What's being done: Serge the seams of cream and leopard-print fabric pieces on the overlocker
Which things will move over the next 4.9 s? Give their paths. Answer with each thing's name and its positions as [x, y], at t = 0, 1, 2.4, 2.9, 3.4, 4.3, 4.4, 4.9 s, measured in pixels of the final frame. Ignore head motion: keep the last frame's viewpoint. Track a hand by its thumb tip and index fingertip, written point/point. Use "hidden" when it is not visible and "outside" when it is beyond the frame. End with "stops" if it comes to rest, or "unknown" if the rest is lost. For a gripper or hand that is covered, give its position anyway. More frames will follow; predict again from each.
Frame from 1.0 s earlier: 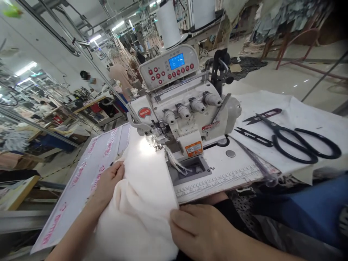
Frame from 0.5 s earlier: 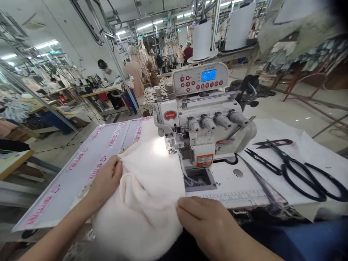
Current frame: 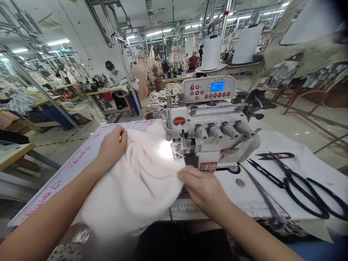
cream and leopard-print fabric piece: [136, 181] [136, 185] [159, 201] [162, 196] [164, 197] [149, 191] [149, 190] [146, 187]
left hand: [126, 133]/[126, 135] [161, 211]/[158, 184] [163, 168]/[171, 170] [170, 158]/[168, 164] [167, 157]/[165, 161] [173, 174]/[178, 173] [174, 177]/[177, 177] [178, 180]/[177, 180]
right hand: [189, 179]/[178, 183] [122, 239]/[126, 219] [192, 214]/[187, 215] [185, 197]/[184, 194] [194, 191]/[192, 197] [179, 188]/[179, 192] [178, 193]/[179, 197] [179, 195]/[181, 202]

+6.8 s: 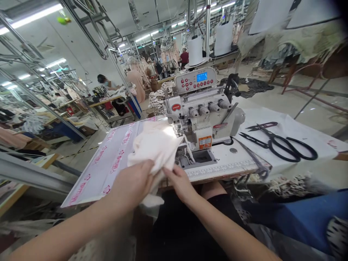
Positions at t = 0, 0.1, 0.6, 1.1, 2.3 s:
cream and leopard-print fabric piece: [153, 154] [159, 159] [150, 202] [155, 208] [127, 227]
left hand: [148, 173]/[151, 170] [133, 174]/[140, 170] [138, 240]/[144, 227] outside outside
right hand: [171, 166]/[167, 165] [178, 171]/[174, 169] [161, 260]/[154, 231] outside outside

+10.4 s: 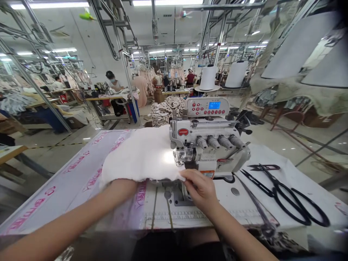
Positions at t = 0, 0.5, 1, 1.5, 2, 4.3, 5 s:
cream and leopard-print fabric piece: [144, 155] [140, 157] [138, 151] [129, 148] [93, 194] outside [122, 233]
right hand: [187, 179]/[180, 176] [185, 182]/[180, 183] [198, 194]/[192, 184] [202, 203]/[200, 201] [200, 204]/[200, 206] outside [146, 256]/[142, 233]

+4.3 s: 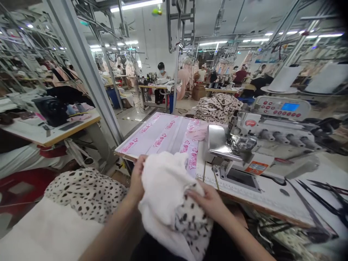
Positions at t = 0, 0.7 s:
cream and leopard-print fabric piece: [173, 202] [173, 180]
left hand: [147, 159]/[148, 159] [141, 151]/[142, 146]
right hand: [189, 190]/[186, 188] [205, 190]/[205, 176]

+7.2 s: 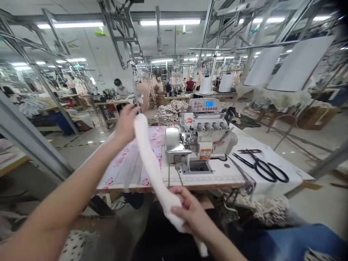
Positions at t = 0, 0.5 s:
long cream fabric strip: [156, 178] [160, 184]
left hand: [139, 120]/[140, 110] [157, 142]/[157, 135]

